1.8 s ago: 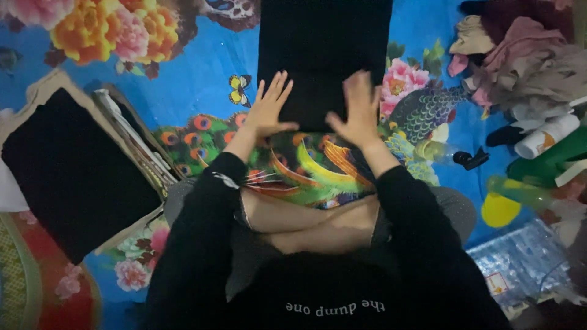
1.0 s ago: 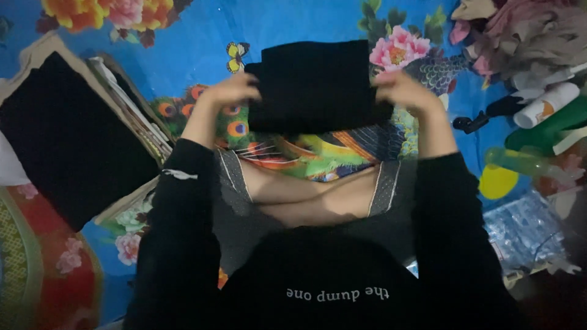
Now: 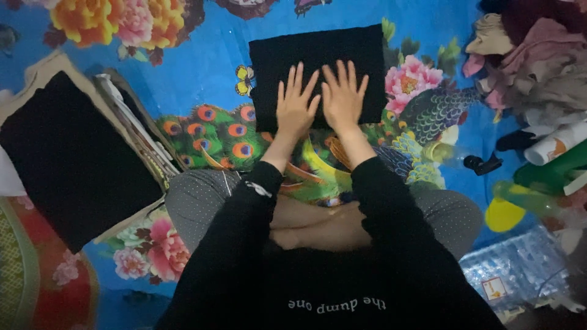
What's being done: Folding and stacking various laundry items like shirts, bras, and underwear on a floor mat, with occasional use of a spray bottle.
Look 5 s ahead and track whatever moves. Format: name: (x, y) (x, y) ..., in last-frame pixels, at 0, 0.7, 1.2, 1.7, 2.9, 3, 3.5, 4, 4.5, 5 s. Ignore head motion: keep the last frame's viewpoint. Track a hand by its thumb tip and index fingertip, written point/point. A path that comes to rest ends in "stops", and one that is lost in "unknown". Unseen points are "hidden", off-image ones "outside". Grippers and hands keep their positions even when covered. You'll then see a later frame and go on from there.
black folded shirt: (317, 77) (311, 88) (305, 114) (208, 147) (85, 162) (89, 163) (87, 164) (84, 161) (65, 153) (65, 153)
left hand: (318, 95)/(316, 67) (315, 116)/(311, 115) (292, 145)/(291, 135) (132, 202)/(144, 187) (9, 221)/outside (7, 209)/outside (56, 196)/(1, 191) (49, 190)/outside (25, 194)/outside (7, 205)/outside
right hand: (325, 82)/(328, 62) (344, 105)/(353, 106) (388, 153)/(356, 134) (233, 176)/(206, 148) (93, 190)/(89, 173) (81, 193)/(76, 167) (82, 228)/(57, 205) (75, 225)/(50, 204) (79, 213)/(73, 183) (73, 186)/(64, 158)

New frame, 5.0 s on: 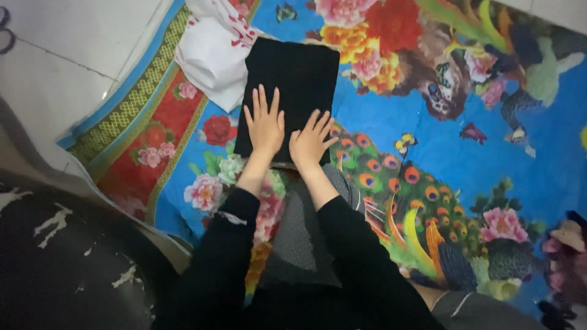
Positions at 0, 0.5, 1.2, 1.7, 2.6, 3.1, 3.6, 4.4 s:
beige sports bra: outside outside outside outside outside outside outside (473, 217)
left hand: (282, 111)/(278, 89) (283, 113)/(279, 92) (340, 151)/(339, 135) (421, 233)/(420, 226) outside outside (580, 282)/outside (515, 221)/(525, 218)
right hand: (297, 131)/(316, 114) (288, 125)/(295, 106) (342, 169)/(345, 158) (420, 236)/(420, 231) outside outside outside (545, 260)/(571, 260)

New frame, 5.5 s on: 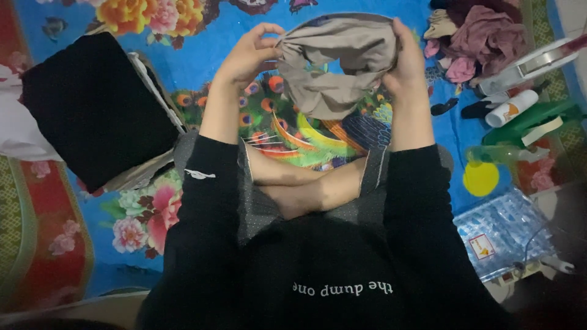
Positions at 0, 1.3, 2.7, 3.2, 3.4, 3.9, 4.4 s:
beige sports bra: (335, 62) (317, 76) (319, 97) (315, 104) (316, 98) (328, 62) (321, 47)
left hand: (278, 54)/(280, 34) (247, 62)/(248, 53) (269, 111)/(269, 100) (319, 71)/(317, 71) (308, 67)/(306, 68) (318, 56)/(298, 25) (255, 50)/(252, 48)
right hand: (400, 26)/(385, 27) (383, 70)/(382, 65) (368, 101)/(379, 87) (322, 81)/(328, 80) (332, 80)/(339, 87) (355, 26)/(334, 21) (394, 28)/(401, 18)

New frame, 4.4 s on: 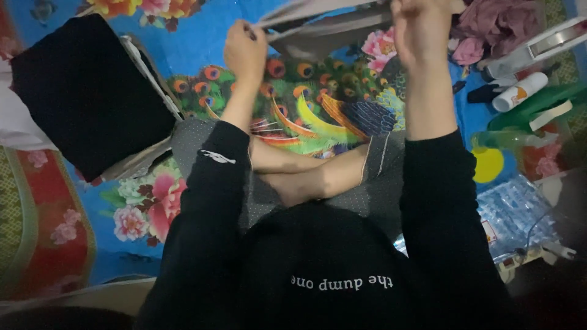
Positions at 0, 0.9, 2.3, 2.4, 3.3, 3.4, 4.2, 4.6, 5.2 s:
beige sports bra: (326, 27) (329, 47) outside (329, 1) (316, 51) stops
clear spray bottle with black nozzle: (455, 90) (455, 90) (455, 90) (455, 90) (455, 90) (455, 90) (417, 77) (355, 78) (308, 103)
left hand: (255, 30)/(251, 28) (271, 15)/outside (273, 2)/outside (281, 40)/(262, 17) (353, 105)/(348, 86) (392, 104)/(390, 92) (400, 95)/(412, 66) (352, 95)/(352, 73) (283, 81)/(287, 75)
right hand: (407, 6)/outside (392, 66)/(392, 53) (405, 13)/outside (382, 44)/(395, 18) (405, 89)/(400, 79) (432, 96)/(440, 80) (425, 72)/(456, 65) (358, 57)/(384, 43) (299, 71)/(307, 64)

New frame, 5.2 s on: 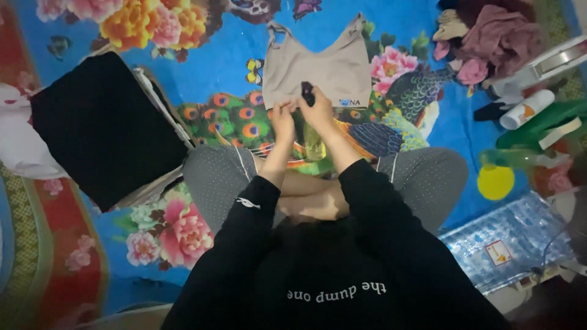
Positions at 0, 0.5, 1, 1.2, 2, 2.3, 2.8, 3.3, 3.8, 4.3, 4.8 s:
clear spray bottle with black nozzle: (312, 126) (326, 123) (342, 122) (371, 108) (430, 109) (432, 105) stops
dusty pink underwear: (500, 39) (500, 39) (500, 39) (500, 39) (500, 39) (500, 39) (498, 33) (492, 41) (408, 73) (360, 96) (352, 71)
left hand: (287, 106)/(290, 100) (303, 108)/(306, 104) (320, 116)/(316, 103) (360, 109)/(364, 93) (431, 102)/(445, 88) (431, 94)/(449, 81) (429, 79)/(446, 68) (450, 55)/(464, 23) (399, 59)/(389, 65) (329, 66)/(313, 75) (303, 85)/(291, 84)
right hand: (301, 98)/(309, 90) (327, 88)/(339, 88) (352, 89)/(360, 93) (381, 77)/(396, 71) (452, 92)/(479, 81) (501, 75)/(509, 66) (453, 49)/(461, 35) (521, 25)/(524, 14) (462, 54)/(465, 55) (405, 101)/(418, 99) (407, 87)/(415, 81)

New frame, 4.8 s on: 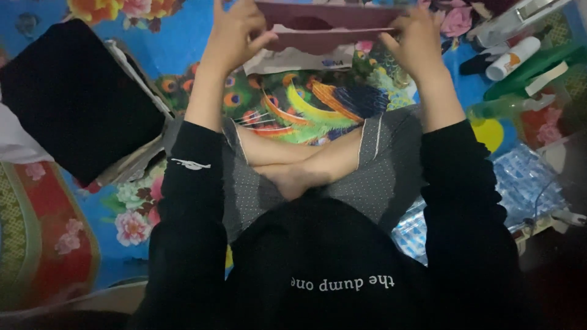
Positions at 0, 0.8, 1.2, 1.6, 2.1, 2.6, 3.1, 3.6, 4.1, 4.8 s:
beige sports bra: (298, 57) (298, 57) (298, 57) (297, 27) (300, 10) outside outside stops
dusty pink underwear: (328, 26) (306, 74) (300, 93) (300, 100) (300, 100) (300, 100) (304, 92) (300, 32) stops
left hand: (273, 35)/(259, 35) (251, 58)/(250, 44) (255, 57)/(255, 55) (259, 28)/(246, 12) outside outside (253, 49)/(254, 53) (284, 47)/(279, 23) (333, 64)/(333, 43) (416, 51)/(431, 37)
right hand: (386, 36)/(393, 29) (361, 57)/(358, 42) (341, 55)/(342, 55) (342, 28)/(349, 19) outside outside (338, 57)/(343, 56) (311, 42)/(313, 32) (344, 49)/(350, 32) (426, 40)/(458, 28)

